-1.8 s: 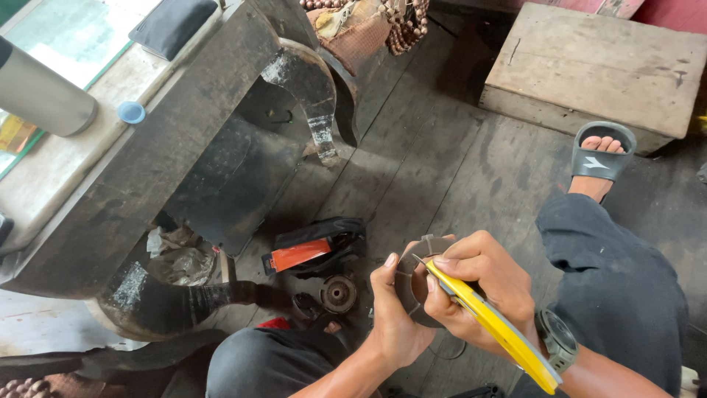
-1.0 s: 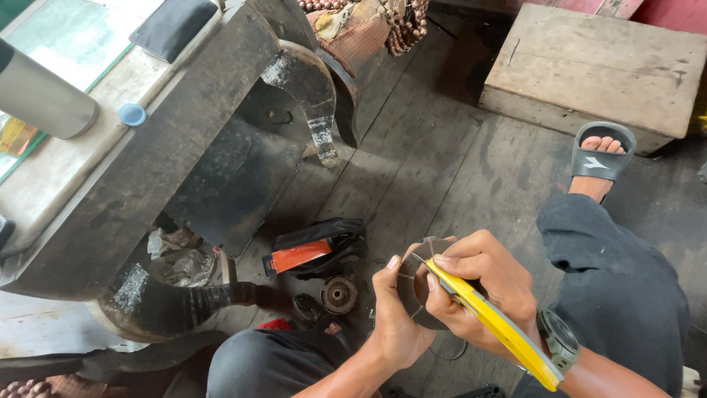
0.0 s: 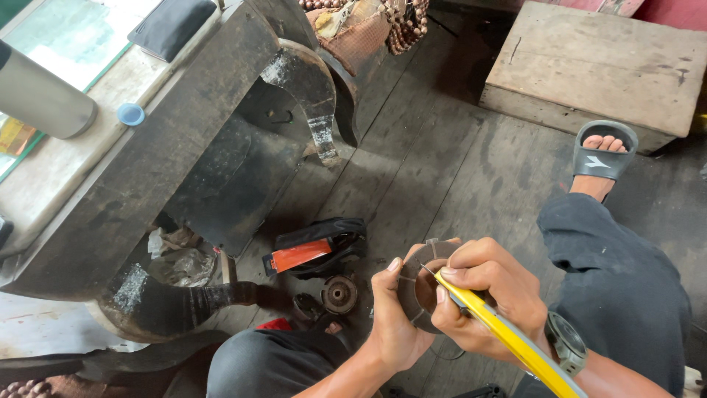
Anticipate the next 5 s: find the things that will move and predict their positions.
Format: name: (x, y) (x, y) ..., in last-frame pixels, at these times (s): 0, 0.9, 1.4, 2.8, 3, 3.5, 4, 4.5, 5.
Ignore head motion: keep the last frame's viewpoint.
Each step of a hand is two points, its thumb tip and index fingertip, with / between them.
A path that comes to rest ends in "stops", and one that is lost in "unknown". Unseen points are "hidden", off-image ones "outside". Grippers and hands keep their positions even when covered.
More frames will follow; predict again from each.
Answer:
right hand: (443, 282)/(450, 281) (443, 275)/(451, 276) (442, 264)/(444, 268) (439, 278)/(453, 276) (439, 274)/(449, 275) (440, 275)/(453, 279) (442, 265)/(446, 270) (444, 273)/(453, 281) (448, 275)/(458, 279)

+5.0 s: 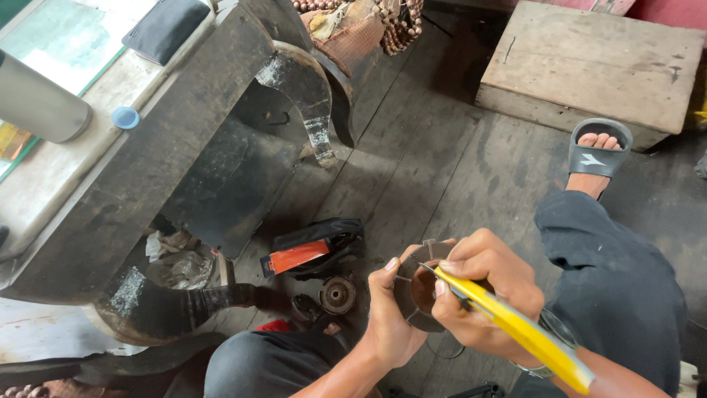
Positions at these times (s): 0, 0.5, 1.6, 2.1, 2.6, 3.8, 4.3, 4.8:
yellow utility knife: (507, 322) (506, 307) (517, 301) (516, 308) (525, 295) (518, 280) (509, 279) (509, 283)
left hand: (391, 258)/(450, 250) (395, 259)/(452, 251) (395, 257)/(448, 260) (394, 252)/(462, 265) (395, 251)/(468, 268) (394, 246)/(460, 261) stops
right hand: (441, 274)/(451, 278) (439, 264)/(448, 263) (442, 270)/(456, 268) (444, 270)/(448, 266) (444, 271)/(448, 261) (442, 262)/(451, 256) (437, 258)/(445, 252) (440, 258)/(446, 254)

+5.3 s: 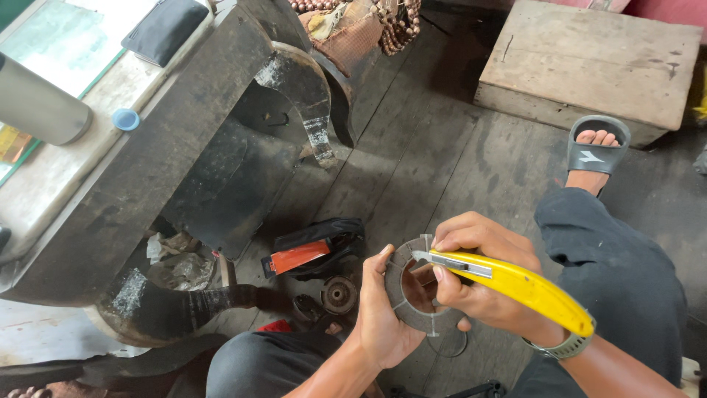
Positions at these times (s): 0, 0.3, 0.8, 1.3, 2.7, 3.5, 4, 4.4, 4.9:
yellow utility knife: (510, 281) (507, 278) (509, 280) (499, 278) (498, 279) (499, 291) (499, 291) (497, 294) (497, 300)

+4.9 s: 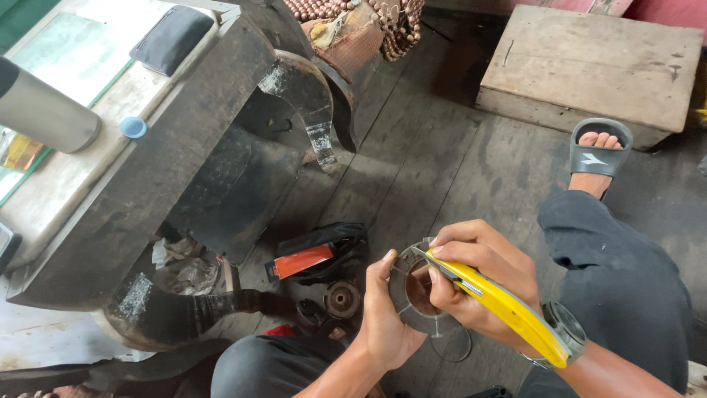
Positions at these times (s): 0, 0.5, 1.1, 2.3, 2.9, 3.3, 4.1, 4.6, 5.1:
yellow utility knife: (497, 303) (505, 311) (503, 318) (503, 325) (497, 314) (536, 296) (511, 310) stops
left hand: (392, 249)/(461, 267) (391, 250)/(458, 267) (391, 251)/(452, 271) (391, 254)/(432, 275) (396, 252)/(435, 272) (395, 251)/(458, 270) (395, 250)/(456, 262) (396, 249)/(435, 267) (398, 250)/(437, 268)
right hand: (439, 261)/(437, 255) (436, 274)/(440, 266) (436, 274)/(436, 268) (436, 278)/(438, 272) (435, 272)/(442, 265) (466, 264)/(483, 246) (439, 275)/(445, 264) stops

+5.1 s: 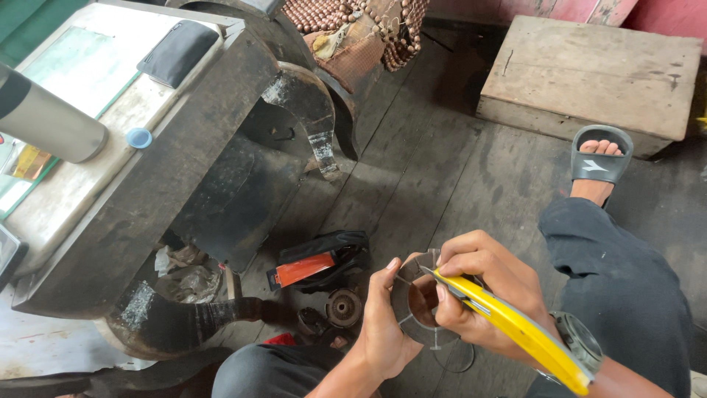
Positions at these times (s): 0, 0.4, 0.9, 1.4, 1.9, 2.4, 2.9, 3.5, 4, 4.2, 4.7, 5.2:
yellow utility knife: (511, 322) (507, 315) (513, 319) (514, 320) (513, 325) (512, 324) (509, 323) (507, 316) (509, 317) (558, 296) (559, 312) (540, 292)
ring-shaped clutch friction plate: (432, 300) (433, 300) (433, 300) (434, 300) (432, 300) (433, 301) (433, 301) (435, 302) (436, 302) (438, 308) (441, 318) (436, 312)
left hand: (399, 259)/(438, 278) (400, 260)/(438, 281) (399, 261)/(438, 280) (400, 261)/(438, 280) (396, 261)/(434, 282) (398, 262)/(434, 281) (398, 261)/(432, 281) (401, 262)/(437, 281) (405, 260)/(439, 284) (401, 260)/(471, 274) (406, 265)/(479, 289) (405, 258)/(474, 281)
right hand: (441, 283)/(444, 273) (442, 276)/(442, 267) (442, 281)/(444, 274) (444, 280)/(445, 273) (440, 285)/(444, 277) (439, 284)/(443, 278) (438, 282)/(442, 276) (440, 273)/(444, 268) (441, 272)/(446, 267) (479, 260)/(493, 244) (492, 265)/(508, 263) (455, 277)/(467, 266)

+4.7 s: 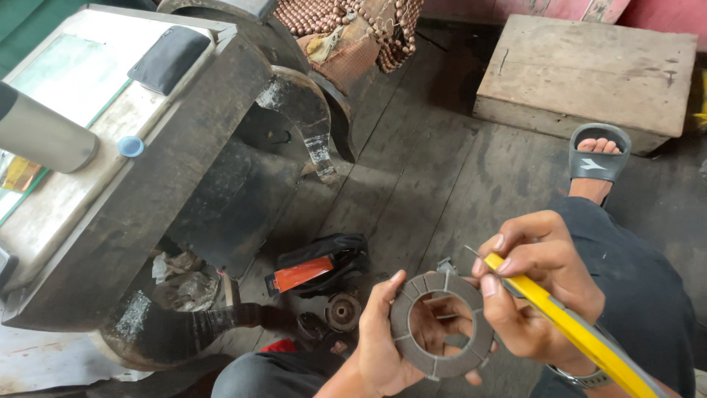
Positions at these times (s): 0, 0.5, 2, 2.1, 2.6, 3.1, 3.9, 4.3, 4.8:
yellow utility knife: (561, 321) (540, 300) (529, 304) (530, 307) (570, 294) (542, 338) (528, 310) (529, 314) (557, 316)
right hand: (491, 272)/(507, 271) (454, 285)/(466, 274) (447, 286)/(450, 276) (448, 289)/(451, 279) (472, 277)/(477, 265) (454, 296)/(456, 278) (444, 291)/(450, 283) (443, 290)/(451, 282) (474, 273)/(482, 265)

